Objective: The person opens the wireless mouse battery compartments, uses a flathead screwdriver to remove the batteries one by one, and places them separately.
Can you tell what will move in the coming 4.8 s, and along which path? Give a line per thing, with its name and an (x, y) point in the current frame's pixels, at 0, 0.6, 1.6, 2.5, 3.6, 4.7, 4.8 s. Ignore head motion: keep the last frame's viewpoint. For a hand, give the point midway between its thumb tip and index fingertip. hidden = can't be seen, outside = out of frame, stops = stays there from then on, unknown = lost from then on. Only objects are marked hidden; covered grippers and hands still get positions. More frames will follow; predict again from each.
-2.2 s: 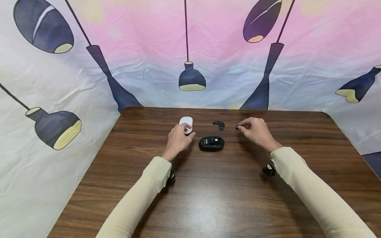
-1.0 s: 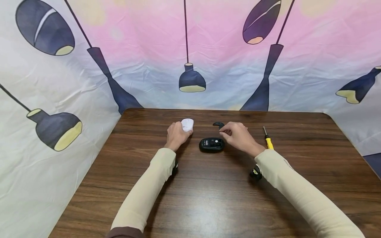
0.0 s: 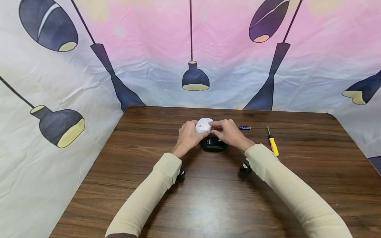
white wireless mouse: (204, 125) (211, 128) (222, 134) (225, 134) (222, 144) (221, 150) (221, 150)
left hand: (199, 128) (206, 131) (213, 136) (216, 134) (215, 135) (216, 143) (216, 144)
right hand: (205, 127) (212, 129) (223, 135) (225, 137) (222, 138) (219, 140) (219, 141)

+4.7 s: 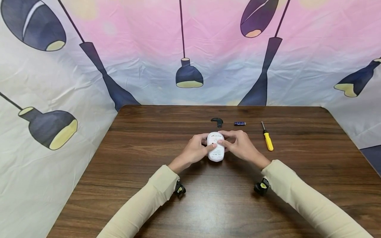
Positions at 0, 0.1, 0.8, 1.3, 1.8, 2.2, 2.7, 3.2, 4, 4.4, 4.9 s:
white wireless mouse: (215, 147) (216, 147) (215, 146) (216, 147) (217, 148) (217, 149) (217, 150) (214, 152) (213, 156) (211, 156) (209, 156)
white battery cover: (217, 135) (217, 135) (217, 134) (218, 134) (219, 134) (219, 132) (222, 127) (229, 130) (228, 133) stops
blue AA battery: hidden hidden hidden hidden (221, 147) (221, 146) (222, 145) (219, 149) (217, 151) (215, 151) (214, 152)
left hand: (210, 140) (210, 141) (210, 139) (210, 141) (212, 145) (212, 146) (212, 147) (207, 147) (207, 153) stops
right hand: (213, 137) (213, 137) (213, 137) (213, 138) (216, 137) (217, 135) (220, 128) (227, 130) (226, 134) (226, 133) (235, 126)

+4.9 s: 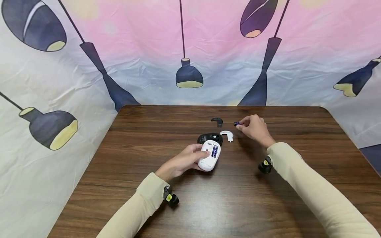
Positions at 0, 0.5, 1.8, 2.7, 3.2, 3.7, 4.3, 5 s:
white wireless mouse: (210, 156) (208, 157) (207, 153) (208, 146) stops
yellow-handled screwdriver: (267, 137) (267, 137) (266, 129) (246, 126) (238, 130) (234, 132) (233, 136) (237, 137)
left hand: (206, 153) (203, 156) (203, 155) (202, 146) stops
right hand: (235, 125) (254, 128) (269, 137) (253, 126) (240, 126) (234, 128) (232, 132) (238, 133)

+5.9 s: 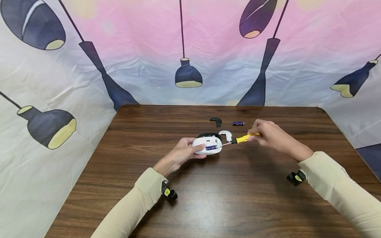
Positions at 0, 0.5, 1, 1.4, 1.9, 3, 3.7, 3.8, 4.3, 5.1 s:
yellow-handled screwdriver: (239, 140) (239, 143) (240, 145) (238, 145) (239, 145) (261, 130) (266, 137) stops
left hand: (201, 145) (202, 145) (203, 145) (203, 145) (202, 145) (203, 152) stops
right hand: (243, 138) (244, 142) (241, 145) (240, 146) (241, 146) (264, 140) (265, 147) (265, 147) (263, 149) (260, 137)

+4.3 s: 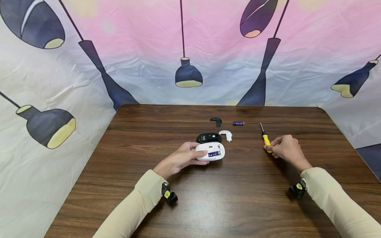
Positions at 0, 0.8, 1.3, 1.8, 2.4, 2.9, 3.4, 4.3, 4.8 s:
blue AA battery: (214, 154) (214, 152) (214, 151) (215, 152) (215, 153) (215, 153) (215, 152) (217, 152) (223, 150)
right hand: (263, 149) (260, 137) (235, 139) (218, 150) (216, 152) (215, 153) (215, 152) (218, 151) (224, 147)

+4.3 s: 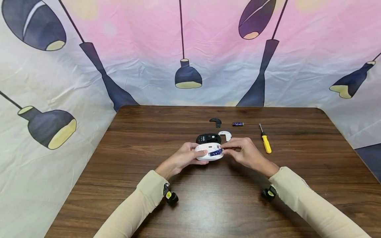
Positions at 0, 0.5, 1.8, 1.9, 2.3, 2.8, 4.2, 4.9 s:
blue AA battery: (216, 153) (222, 150) (240, 133) stops
right hand: (217, 151) (223, 148) (240, 132) (240, 132) (239, 132) (239, 132) (243, 131) (246, 131)

